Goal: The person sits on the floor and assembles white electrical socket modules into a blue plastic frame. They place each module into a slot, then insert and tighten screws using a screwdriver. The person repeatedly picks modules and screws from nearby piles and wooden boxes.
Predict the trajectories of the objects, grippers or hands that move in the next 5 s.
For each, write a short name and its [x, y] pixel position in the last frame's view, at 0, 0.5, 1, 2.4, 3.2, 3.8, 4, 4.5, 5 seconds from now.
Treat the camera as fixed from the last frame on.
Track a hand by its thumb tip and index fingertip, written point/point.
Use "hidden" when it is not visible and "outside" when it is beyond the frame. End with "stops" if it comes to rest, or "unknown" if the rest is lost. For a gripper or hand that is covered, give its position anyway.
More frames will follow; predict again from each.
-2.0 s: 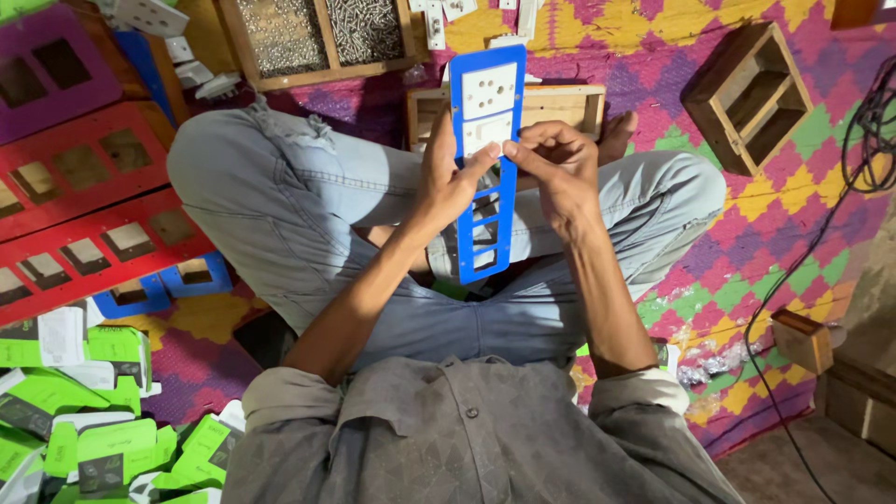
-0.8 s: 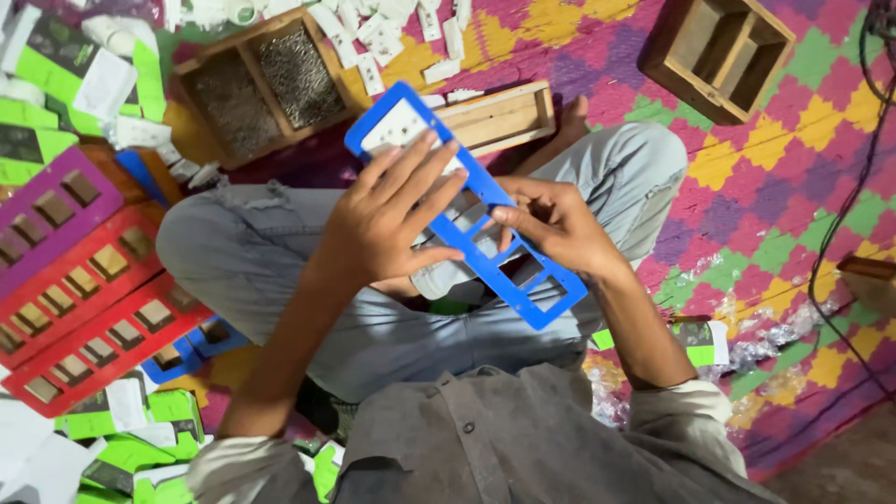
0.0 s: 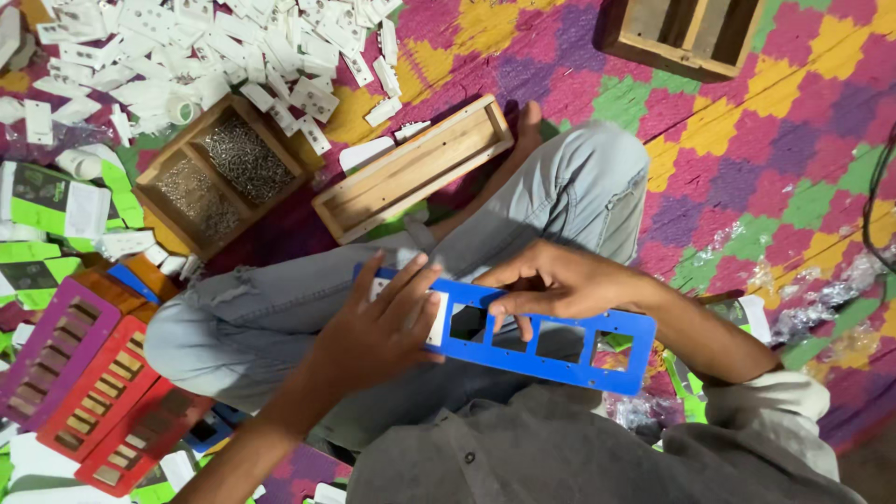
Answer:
blue plastic frame with white socket and switches: [504, 330] [308, 98] [317, 123] [296, 146] [307, 147] [282, 157] [286, 156] [283, 158] [278, 161]
left hand: [446, 360]/[434, 297] [327, 221]/[341, 181] [304, 200]/[355, 166] [286, 208]/[332, 188] [295, 206]/[350, 184] [271, 211]/[322, 177] [273, 211]/[323, 176] [271, 212]/[317, 176] [262, 215]/[314, 179]
right hand: [492, 310]/[457, 301] [544, 9]/[541, 3] [534, 5]/[536, 2] [346, 188]/[339, 177] [350, 191]/[350, 177] [342, 240]/[327, 197] [350, 238]/[332, 179] [344, 239]/[332, 195] [343, 244]/[327, 187]

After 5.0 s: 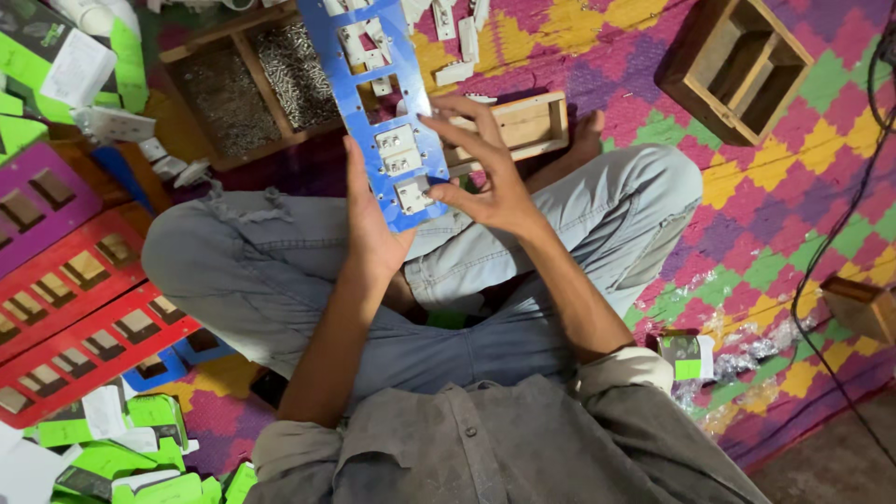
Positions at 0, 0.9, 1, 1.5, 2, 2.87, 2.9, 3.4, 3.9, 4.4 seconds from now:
blue plastic frame with white socket and switches: [378, 92] [401, 97] [416, 87] [406, 74] [510, 138] [500, 122] [492, 116] [392, 99] [392, 109] [398, 115]
left hand: [344, 143]/[404, 123] [385, 153]/[409, 140] [425, 156]/[396, 136] [431, 154]/[417, 135] [484, 242]/[487, 200] [470, 225]/[475, 190] [466, 218]/[470, 181] [344, 174]/[408, 152] [353, 190]/[404, 155] [371, 207]/[403, 160]
right hand: [429, 196]/[428, 133] [443, 177]/[439, 132] [441, 178]/[442, 121] [462, 143]/[444, 121] [350, 96]/[350, 91] [335, 80]/[327, 75] [349, 76]/[342, 68] [492, 150]/[501, 142] [443, 176]/[449, 173] [438, 182]/[444, 173]

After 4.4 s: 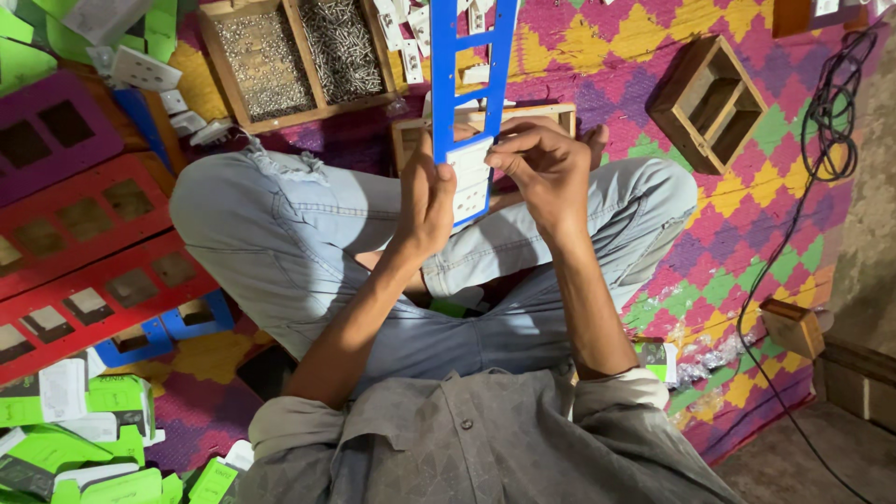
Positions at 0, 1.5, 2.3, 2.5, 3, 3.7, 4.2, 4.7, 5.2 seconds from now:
blue plastic frame with white socket and switches: [469, 87] [474, 86] [460, 86] [460, 86] [449, 84] [461, 116] [481, 150] [506, 172] [512, 174]
left hand: [444, 165]/[464, 130] [477, 151]/[462, 136] [470, 145]/[454, 125] [470, 145]/[453, 125] [468, 142]/[451, 129] [469, 149]/[464, 126] [488, 168]/[493, 159] [508, 190]/[506, 167] [508, 198]/[513, 173]
right hand: [489, 157]/[496, 149] [492, 142]/[491, 125] [482, 130]/[467, 111] [482, 130]/[466, 114] [480, 138]/[485, 141] [485, 150]/[485, 153] [509, 149]/[493, 146] [363, 66]/[354, 55] [349, 42]/[338, 34]

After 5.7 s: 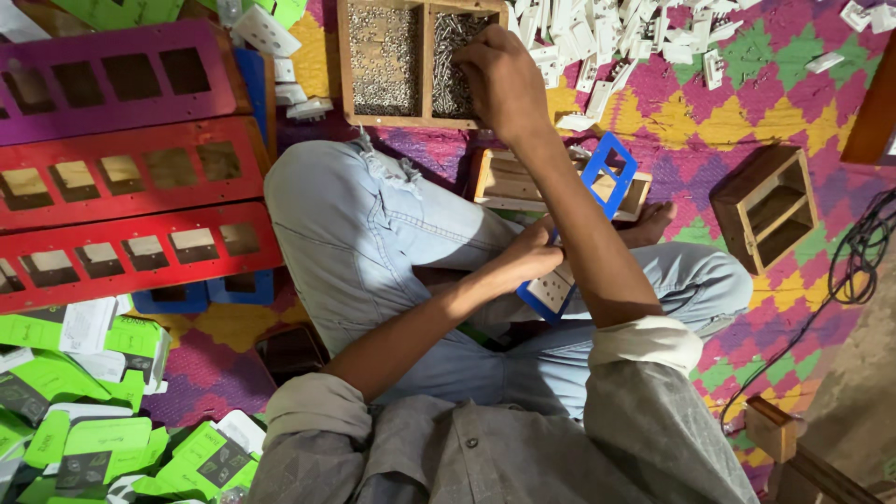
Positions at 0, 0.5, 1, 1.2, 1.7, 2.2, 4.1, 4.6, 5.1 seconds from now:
blue plastic frame with white socket and switches: [577, 227] [576, 226] [597, 175] [598, 173] [591, 170] [592, 173] [616, 175] [541, 188] [540, 206]
left hand: [561, 250]/[575, 227] [569, 250]/[582, 228] [583, 224]/[576, 195] [585, 222]/[575, 205] [581, 221]/[572, 207] [582, 229]/[575, 211] [617, 192]/[613, 156] [521, 151]/[558, 161] [518, 171]/[560, 190]
right hand: [467, 67]/[458, 60] [460, 69]/[464, 60] [632, 193]/[631, 185] [617, 234]/[613, 226] [594, 237]/[592, 229] [583, 236]/[584, 226] unknown

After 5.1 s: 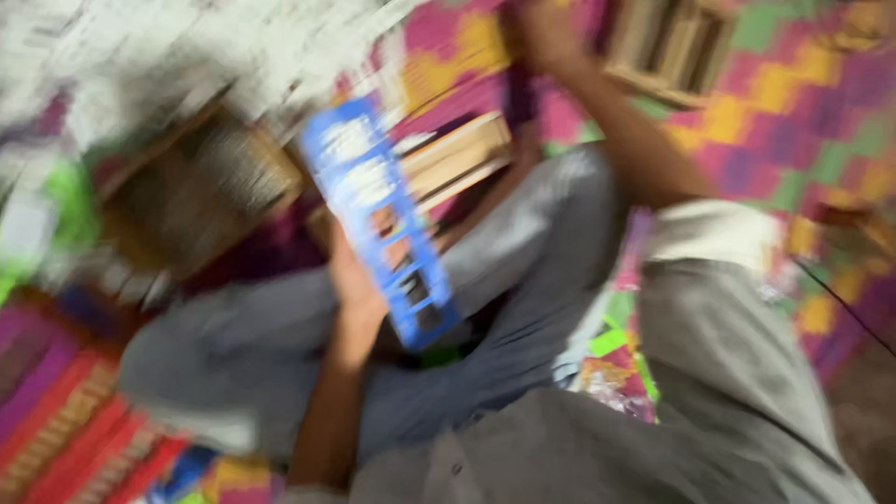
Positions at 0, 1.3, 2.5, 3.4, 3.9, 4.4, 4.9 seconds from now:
blue plastic frame with white socket and switches: [381, 224] [383, 187] [387, 194] [392, 201] [384, 198] [386, 224] [365, 215]
left hand: [331, 216]/[394, 195] [339, 148]/[402, 136] [348, 161]/[406, 150] [345, 190]/[402, 174] [367, 196]/[379, 170] [338, 207]/[385, 188] [306, 204]/[361, 204]
right hand: [507, 33]/[506, 26] [390, 173]/[392, 164] [382, 176]/[378, 164] [385, 178]/[384, 167] [378, 175]/[373, 167] [394, 176]/[397, 174] [383, 206]/[373, 179]

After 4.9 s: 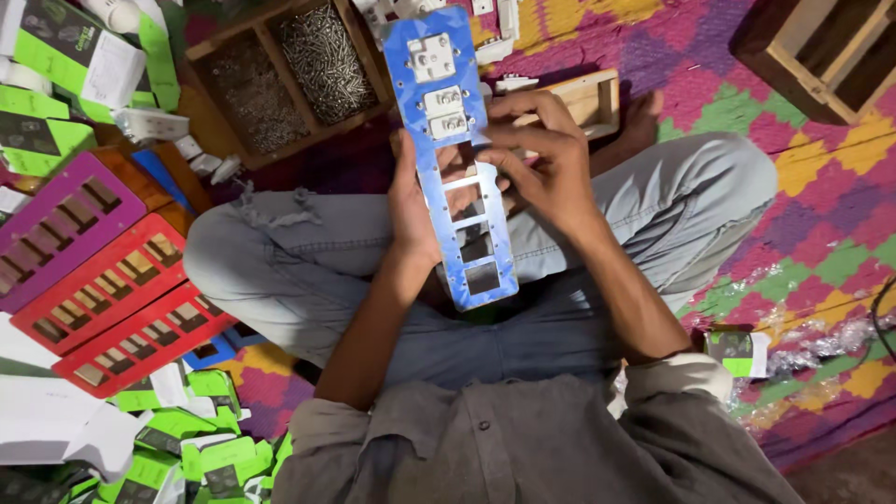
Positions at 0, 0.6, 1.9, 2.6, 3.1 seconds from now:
blue plastic frame with white socket and switches: [455, 161] [449, 155] [447, 159] [461, 136] [466, 133]
left hand: [397, 134]/[454, 148] [391, 132]/[457, 123] [386, 133]/[462, 121] [403, 144]/[431, 98] [431, 135]/[409, 89]
right hand: [480, 157]/[481, 125] [478, 165]/[476, 129] [473, 169]/[472, 113] [483, 151]/[480, 102] [489, 141]/[484, 99]

